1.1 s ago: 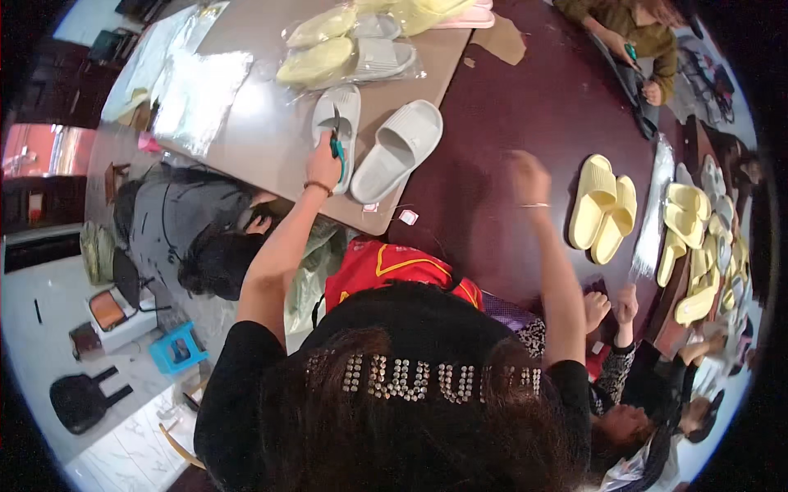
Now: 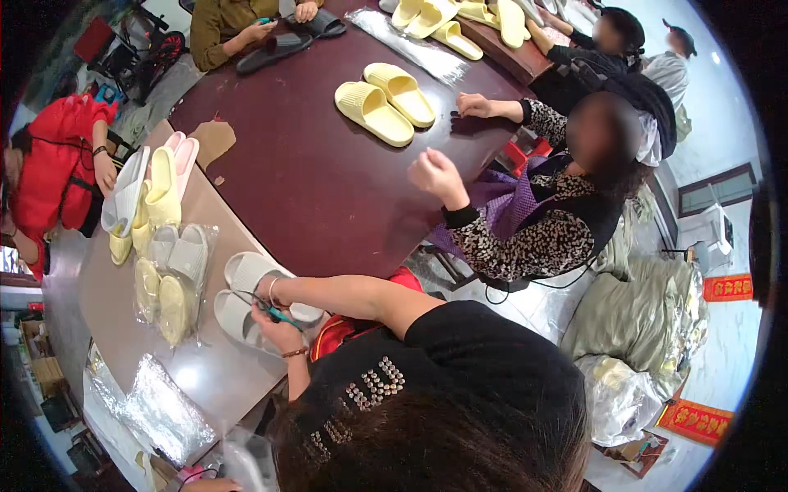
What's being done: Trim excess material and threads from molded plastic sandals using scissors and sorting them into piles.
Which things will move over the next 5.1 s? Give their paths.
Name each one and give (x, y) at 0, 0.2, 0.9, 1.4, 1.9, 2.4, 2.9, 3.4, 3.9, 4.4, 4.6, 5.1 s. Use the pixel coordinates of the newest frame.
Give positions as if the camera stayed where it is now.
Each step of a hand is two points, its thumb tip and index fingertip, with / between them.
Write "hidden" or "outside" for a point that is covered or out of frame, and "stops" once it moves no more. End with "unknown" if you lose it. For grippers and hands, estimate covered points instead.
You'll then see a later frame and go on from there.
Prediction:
teal-handled scissors: (271, 310) (275, 323) (302, 267) (309, 262) (306, 271) (325, 249) (322, 240) (295, 262) (301, 272) (284, 305) (302, 305) (280, 327)
light gray slide sandal: (249, 322) (277, 298) (316, 253) (324, 247) (329, 237) (303, 221) (295, 224) (309, 254) (351, 257) (343, 145) (388, 141) (396, 134)
light gray slide sandal: (267, 282) (291, 243) (349, 208) (352, 206) (351, 194) (330, 161) (332, 166) (336, 201) (346, 213) (362, 110) (411, 110) (428, 112)
left hand: (278, 308)/(257, 301) (285, 315)/(266, 309) (317, 268)/(292, 265) (315, 270)/(299, 261) (315, 268)/(292, 264) (318, 237)/(322, 218) (319, 229)/(324, 213) (286, 246)/(286, 233) (308, 279)/(295, 273) (289, 294)/(279, 290) (306, 297)/(292, 291) (289, 321)/(277, 318)
right hand: (254, 294)/(255, 292) (273, 263)/(273, 259) (337, 233)/(344, 221) (339, 224)/(341, 220) (339, 216)/(346, 210) (345, 201)/(349, 195) (343, 211)/(343, 201) (342, 238)/(344, 225) (341, 244)/(348, 240) (371, 120)/(372, 119) (404, 124)/(411, 113) (338, 245)/(331, 238)

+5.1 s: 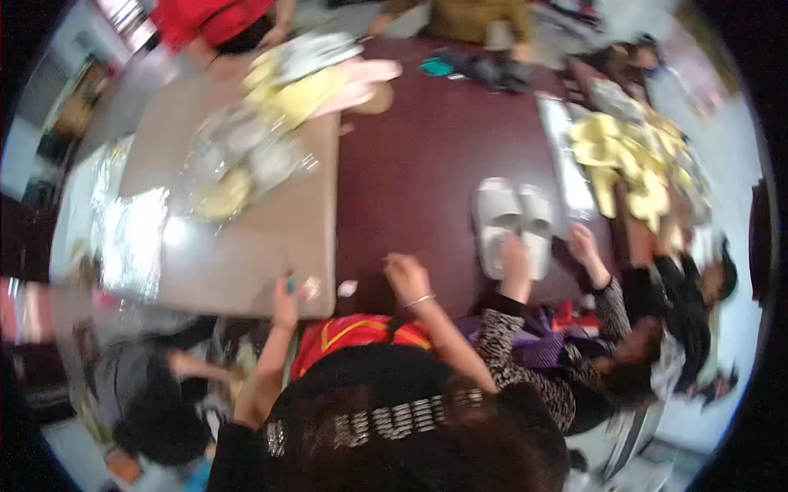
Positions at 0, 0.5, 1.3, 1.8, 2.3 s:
teal-handled scissors: (291, 280) (274, 270) (279, 249) (294, 222) (292, 228)
gray sandals in clear plastic bag: (225, 141) (225, 141) (225, 141) (221, 141) (210, 152)
left hand: (302, 282)/(295, 271) (284, 268)/(279, 257) (284, 254)/(284, 238) (282, 229)/(288, 219) (291, 239)/(296, 215)
right hand: (394, 266)/(393, 256) (400, 273)/(402, 265) (276, 161)/(286, 149) (231, 167)/(250, 143) (300, 109)/(306, 103)

